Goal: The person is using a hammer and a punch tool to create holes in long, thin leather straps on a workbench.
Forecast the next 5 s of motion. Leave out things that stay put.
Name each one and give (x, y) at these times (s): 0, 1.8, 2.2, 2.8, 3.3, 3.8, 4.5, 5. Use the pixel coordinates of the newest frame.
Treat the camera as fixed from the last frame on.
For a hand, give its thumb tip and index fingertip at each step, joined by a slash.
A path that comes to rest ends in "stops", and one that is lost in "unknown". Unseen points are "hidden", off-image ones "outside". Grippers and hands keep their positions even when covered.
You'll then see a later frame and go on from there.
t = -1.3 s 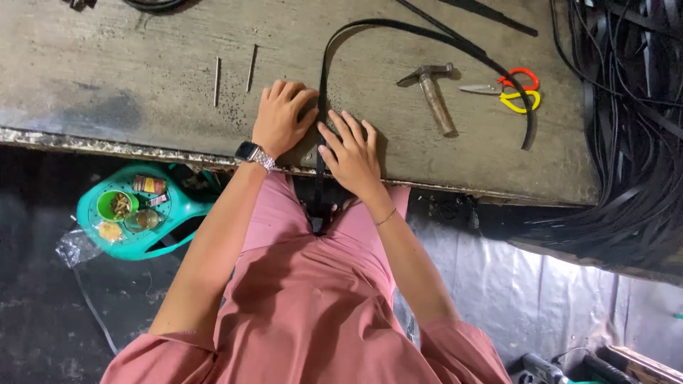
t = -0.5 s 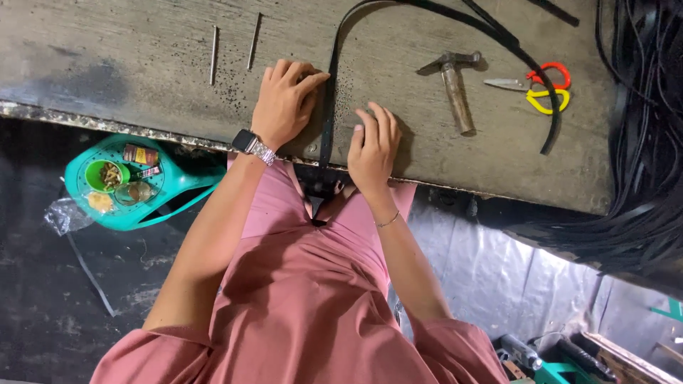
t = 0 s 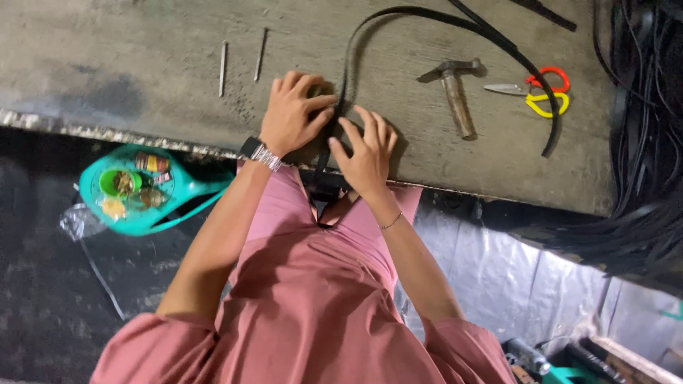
long black leather strap: (374, 16) outside outside hidden hidden hidden hidden hidden
right hand: (333, 138)/(340, 120) (552, 118)/(552, 112) outside (405, 115)/(412, 104) (395, 113)/(414, 88) (294, 110)/(317, 70) (292, 120)/(307, 78) (273, 87)/(292, 44)

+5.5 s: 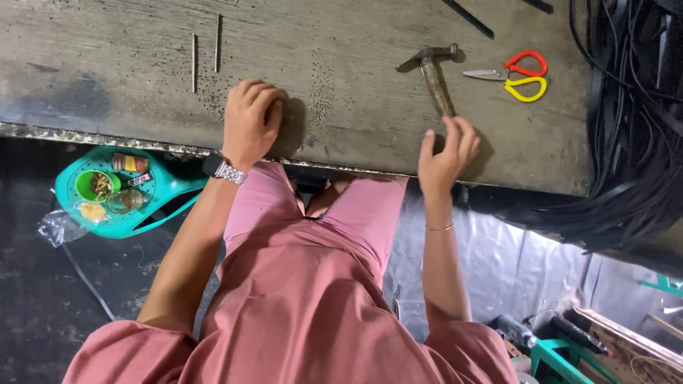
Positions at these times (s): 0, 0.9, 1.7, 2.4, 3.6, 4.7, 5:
wooden-handled hammer: (435, 85) (458, 100) (456, 101) (454, 100) (453, 100) (446, 103) (445, 107)
thin metal punch: (218, 43) (225, 36) (306, 63) (311, 77) (300, 69) (304, 74) (308, 74)
left hand: (279, 100)/(284, 97) (216, 54)/(214, 51) (306, 77)/(307, 74) (311, 87)/(308, 85) (299, 76)/(301, 77) (304, 76)/(306, 78) (306, 78)/(309, 78)
right hand: (431, 132)/(442, 118) (452, 117)/(467, 112) (454, 118)/(466, 113) (447, 118)/(461, 119) (445, 119)/(459, 123) (440, 123)/(449, 130) (535, 146)/(535, 146)

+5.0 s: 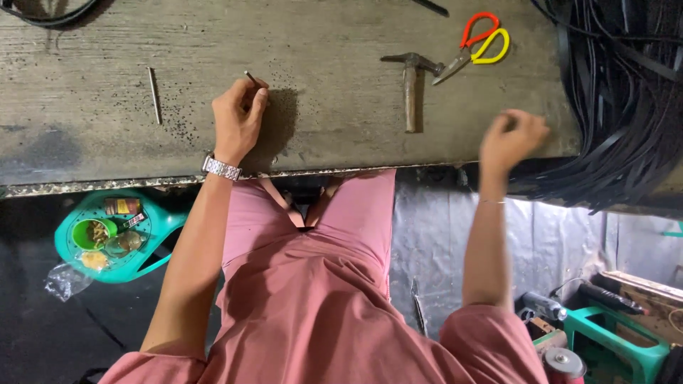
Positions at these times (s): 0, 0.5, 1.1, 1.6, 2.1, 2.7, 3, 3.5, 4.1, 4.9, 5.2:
thin metal punch: (254, 81) (256, 78) (256, 77) (256, 77) (256, 78) (264, 82) (273, 88) (353, 91) (360, 92) (396, 102) (481, 128)
left hand: (261, 87)/(264, 87) (267, 88)/(266, 92) (267, 86)/(267, 92) (267, 86)/(264, 95) (263, 87)/(268, 85) (270, 90)/(273, 89) (279, 96)/(278, 94) (359, 102)/(358, 100) (362, 104)/(362, 101) (398, 113)/(397, 112) (480, 139)/(478, 138)
right hand: (509, 112)/(509, 112) (564, 127)/(577, 114) (558, 101)/(575, 86) (549, 69)/(563, 49) (491, 87)/(507, 78) (444, 94)/(450, 83) (354, 122)/(357, 100) (356, 125)/(365, 109) (372, 125)/(373, 114) (417, 139)/(415, 132) (517, 167)/(524, 157)

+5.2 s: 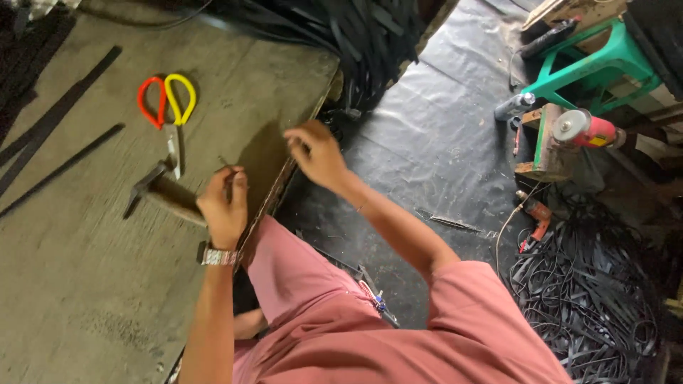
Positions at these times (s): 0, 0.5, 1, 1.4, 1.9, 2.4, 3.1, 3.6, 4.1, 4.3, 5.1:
long black leather strap: hidden hidden outside (128, 109) (13, 318) (26, 338) (66, 326) (53, 344) (51, 347) (54, 345) (39, 373)
thin metal punch: (226, 165) (257, 144) (246, 144) (177, 210) (118, 361) (152, 337) hidden hidden hidden hidden outside
left hand: (237, 172)/(237, 170) (264, 155)/(265, 153) (255, 151)/(259, 149) (183, 219)/(208, 220) (117, 372)/(142, 364) (147, 353)/(162, 354) (158, 334)/(159, 328) (158, 335)/(145, 339) (152, 334)/(142, 338) (152, 331)/(143, 335) outside
right hand: (293, 140)/(284, 134) outside (293, 41)/(298, 32) (171, 163)/(170, 164) (18, 317)/(36, 325) (53, 337)/(49, 334) outside outside outside outside (139, 371)/(138, 369)

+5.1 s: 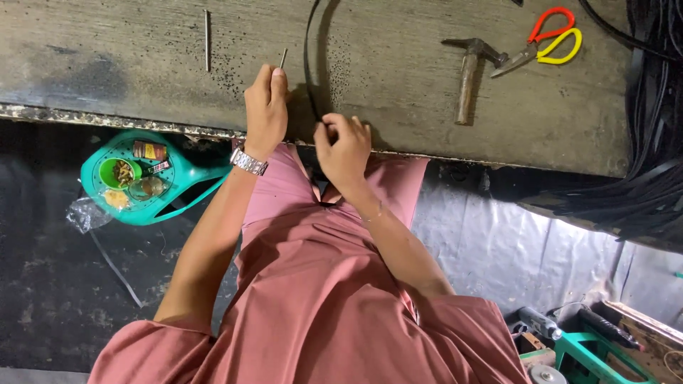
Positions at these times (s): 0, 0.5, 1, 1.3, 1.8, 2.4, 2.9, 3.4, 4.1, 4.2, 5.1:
long black leather strap: (307, 37) (348, 47) (342, 40) (342, 41) (339, 49) (333, 38) (338, 33) stops
wooden-handled hammer: (470, 78) (470, 78) (470, 78) (470, 78) (470, 78) (470, 78) (470, 78) (470, 78) (470, 78) (470, 78) (392, 102)
thin metal punch: (283, 61) (310, 68) (341, 97) (341, 101) (329, 81) (302, 60) (317, 61) (319, 57) (331, 65) (332, 70) (338, 74)
left hand: (277, 69)/(280, 92) (310, 81)/(307, 79) (333, 99)/(337, 91) (333, 105)/(338, 93) (326, 90)/(327, 86) (316, 70)/(311, 65) (325, 69)/(323, 72) (327, 65)/(325, 68) (327, 76)/(326, 77) (327, 81)/(326, 81) (330, 79)/(335, 80)
right hand: (322, 125)/(322, 122) (352, 120)/(350, 119) (334, 131)/(338, 148) (360, 75)/(345, 60) (328, 122)/(338, 56) (326, 113)/(331, 62) (323, 116)/(334, 57) (322, 117)/(332, 55) (324, 117)/(332, 54) (327, 116)/(333, 55) (382, 114)/(396, 114)

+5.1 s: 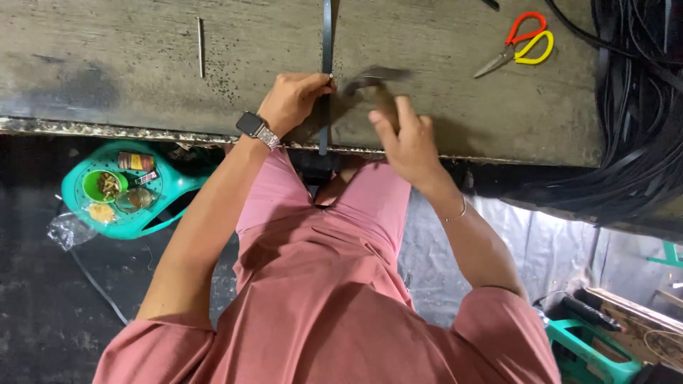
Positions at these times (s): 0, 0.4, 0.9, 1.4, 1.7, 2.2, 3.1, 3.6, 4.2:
wooden-handled hammer: (385, 102) (363, 101) (366, 107) (420, 65) (423, 71) (423, 71) (423, 71) (423, 71) (419, 52)
thin metal punch: (331, 79) (329, 90) (333, 86) (330, 83) (330, 83) (287, 32) (313, 69) (320, 74) (331, 79)
left hand: (323, 84)/(328, 85) (328, 89)/(329, 86) (330, 88)/(326, 89) (331, 92)/(329, 84) (329, 86)/(330, 82) (300, 41)/(300, 47) (319, 77)/(320, 79) (319, 82)/(322, 88) (327, 86)/(328, 89)
right hand: (377, 114)/(389, 114) (360, 111)/(371, 108) (363, 123)/(380, 123) (401, 79)/(417, 58) (328, 99)/(335, 89) (325, 106)/(322, 78) (324, 118)/(328, 79) (324, 117)/(329, 78) (418, 71)/(423, 83)

